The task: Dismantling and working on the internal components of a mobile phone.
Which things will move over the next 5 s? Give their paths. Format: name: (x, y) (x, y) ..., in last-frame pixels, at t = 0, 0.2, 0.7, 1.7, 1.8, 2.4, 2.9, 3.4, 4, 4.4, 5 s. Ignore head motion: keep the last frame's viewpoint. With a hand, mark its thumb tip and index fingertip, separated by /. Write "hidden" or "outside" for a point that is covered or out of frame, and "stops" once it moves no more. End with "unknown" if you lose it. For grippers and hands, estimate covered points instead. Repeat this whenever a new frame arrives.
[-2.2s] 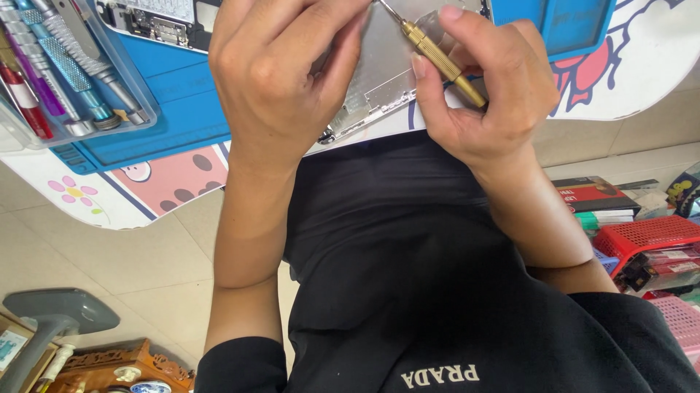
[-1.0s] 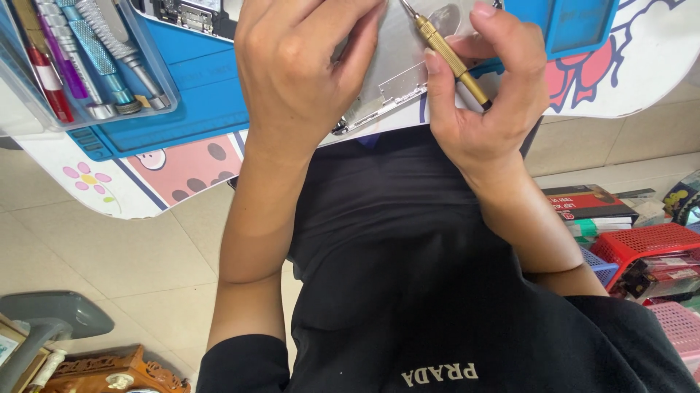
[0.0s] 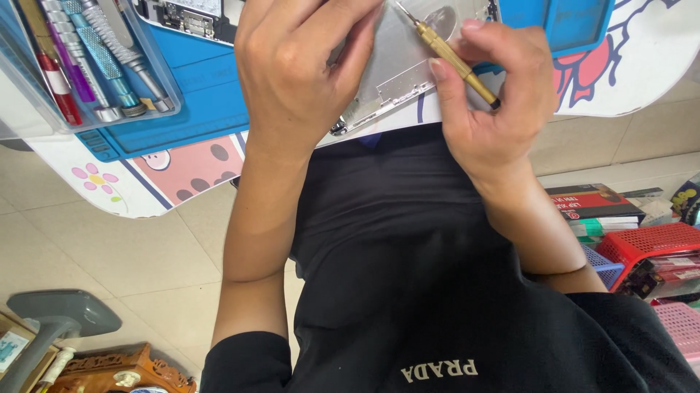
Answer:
gold precision screwdriver: (452, 58) (504, 54) (500, 50) (498, 51) (511, 38) (520, 58) (515, 48) (515, 46) (513, 45) (549, 24) (544, 10)
tiny metal phone part: hidden hidden hidden (407, 60) (407, 54) (413, 49) (406, 49) (408, 46) (409, 46) hidden hidden
left hand: (365, 11)/outside (369, 9)/outside (403, 53)/(381, 8) (412, 68)/(397, 46) (411, 57)/(393, 44) (416, 52)/(399, 34) (409, 54)/(398, 34) (409, 52)/(399, 34) (407, 53)/(401, 33) (406, 52)/(396, 9) (385, 6)/outside
right hand: (438, 57)/(478, 31) (487, 58)/(508, 40) (504, 43)/(506, 7) (472, 59)/(492, 38) (503, 45)/(520, 14) (499, 69)/(513, 43) (529, 69)/(509, 33) (525, 63)/(506, 30) (520, 59)/(504, 29) (567, 32)/(547, 3) (567, 29)/outside

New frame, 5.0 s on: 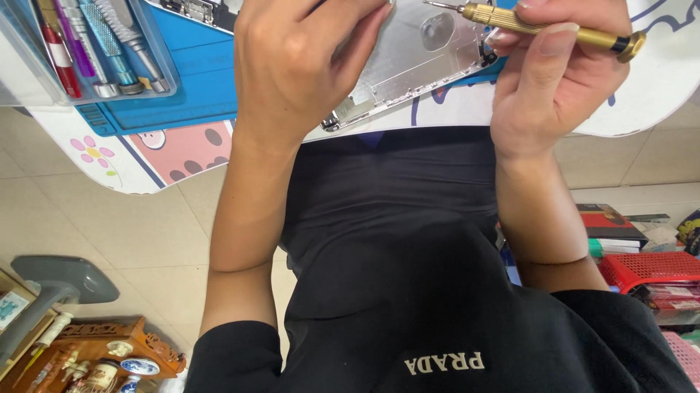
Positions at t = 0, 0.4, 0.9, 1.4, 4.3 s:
gold precision screwdriver: (534, 26) (533, 30) (515, 30) (520, 36) (472, 74)
left hand: (380, 10)/outside (381, 12)/outside (371, 9)/outside (371, 19)/(375, 16) unknown
right hand: (554, 46)/(539, 13) (551, 50)/(538, 17) (534, 38)/(522, 20) (526, 41)/(523, 27) (461, 66)/(460, 48)

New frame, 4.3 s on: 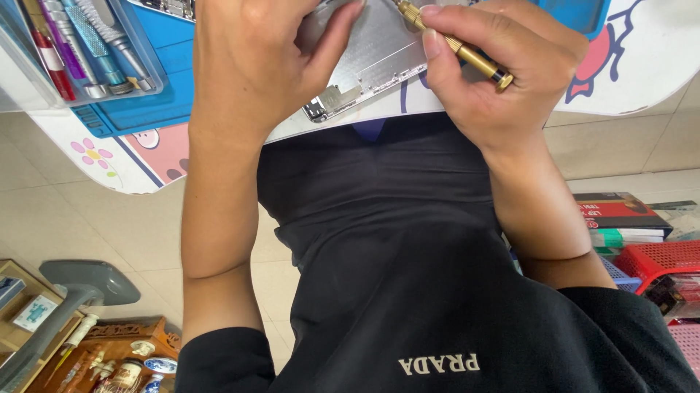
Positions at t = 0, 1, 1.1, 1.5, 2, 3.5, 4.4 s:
gold precision screwdriver: (454, 45) (501, 50) (499, 48) (525, 13) (513, 24) (515, 29) (553, 27)
right hand: (443, 38)/(438, 16) (497, 43)/(490, 26) (497, 43)/(489, 24) (523, 4)/outside (516, 16)/outside (512, 22)/(511, 1) (566, 34)/(568, 3)

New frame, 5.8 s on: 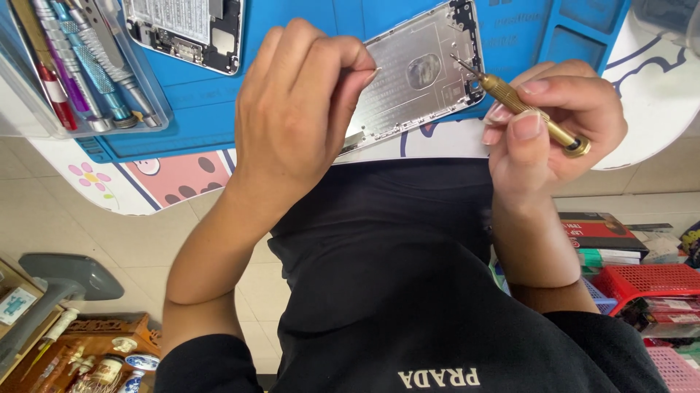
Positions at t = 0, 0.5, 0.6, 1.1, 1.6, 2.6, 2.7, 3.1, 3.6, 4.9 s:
gold precision screwdriver: (523, 107) (467, 92) (447, 95) (412, 119) (414, 120) (408, 131) (405, 132) (407, 135) (403, 143) (411, 136)
tiny metal phone part: (377, 71) (373, 144) (370, 149) (366, 153) (376, 166) (374, 178) (374, 178) (378, 184) (379, 195) (371, 174)
left hand: (374, 66)/(359, 66) (361, 148)/(356, 149) (360, 156)/(356, 153) (352, 166)/(350, 156) (362, 186)/(354, 168) (365, 200)/(362, 191) (365, 201)/(362, 191) (371, 203)/(370, 189) (369, 210)/(369, 194) (372, 184)/(364, 175)
right hand: (528, 118)/(533, 88) (439, 135)/(439, 112) (404, 144)/(419, 123) (369, 146)/(384, 143) (391, 151)/(402, 151) (382, 170)/(393, 159) (384, 169)/(395, 162) (388, 176)/(398, 173) (386, 182)/(396, 181) (379, 176)/(386, 163)

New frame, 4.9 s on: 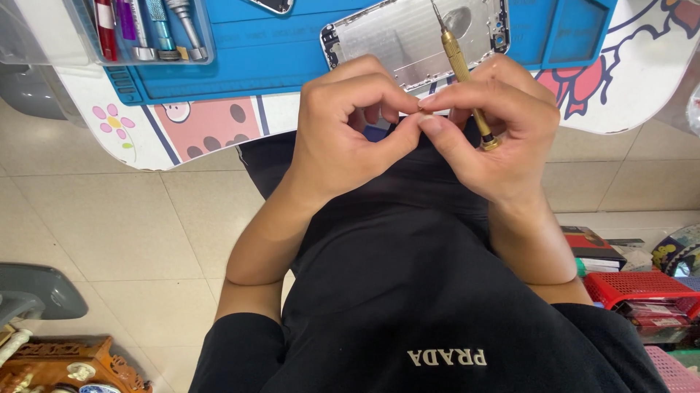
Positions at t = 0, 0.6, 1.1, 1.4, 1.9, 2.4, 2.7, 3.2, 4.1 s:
gold precision screwdriver: (462, 73) (466, 78) (463, 90) (458, 88) (443, 100) (450, 87) (448, 79) (447, 63) (450, 47)
tiny metal phone part: (421, 110) (426, 115) (430, 120) (433, 122) (420, 140) (420, 124) (415, 115) (411, 97) (412, 72)
left hand: (422, 119)/(417, 108) (431, 122)/(438, 108) (427, 121)/(438, 117) (415, 127)/(422, 122) (407, 149)/(405, 135) (410, 130)/(401, 119) (405, 118)/(395, 107) (398, 96)/(390, 91) (401, 74)/(393, 65)
right hand: (426, 117)/(436, 100) (443, 109)/(450, 107) (455, 112)/(442, 110) (438, 120)/(437, 111) (423, 136)/(434, 130) (424, 117)/(436, 114) (419, 112)/(436, 109) (419, 94)/(431, 91) (415, 76)/(425, 66)

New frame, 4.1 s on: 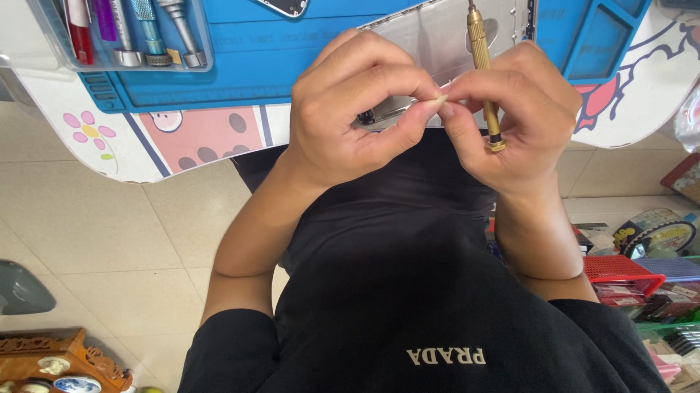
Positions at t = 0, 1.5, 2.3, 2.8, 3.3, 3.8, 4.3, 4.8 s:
gold precision screwdriver: (483, 69) (473, 60) (467, 82) (475, 86) (484, 81) (506, 40) (487, 34) (488, 31)
tiny metal phone part: (443, 97) (434, 92) (445, 124) (437, 128) (437, 121) (457, 56) (443, 7) (448, 3)
left hand: (434, 102)/(428, 94) (424, 94)/(417, 87) (442, 134)/(440, 111) (435, 138)/(426, 119) (435, 130)/(429, 115) (403, 88)/(401, 67) (420, 44)/(426, 5) (437, 21)/outside
right hand: (440, 95)/(454, 88) (435, 85)/(448, 86) (436, 114)/(453, 111) (442, 119)/(455, 111) (440, 109)/(453, 108) (472, 65)/(479, 59) (472, 22)/(473, 12) (477, 18)/(481, 8)

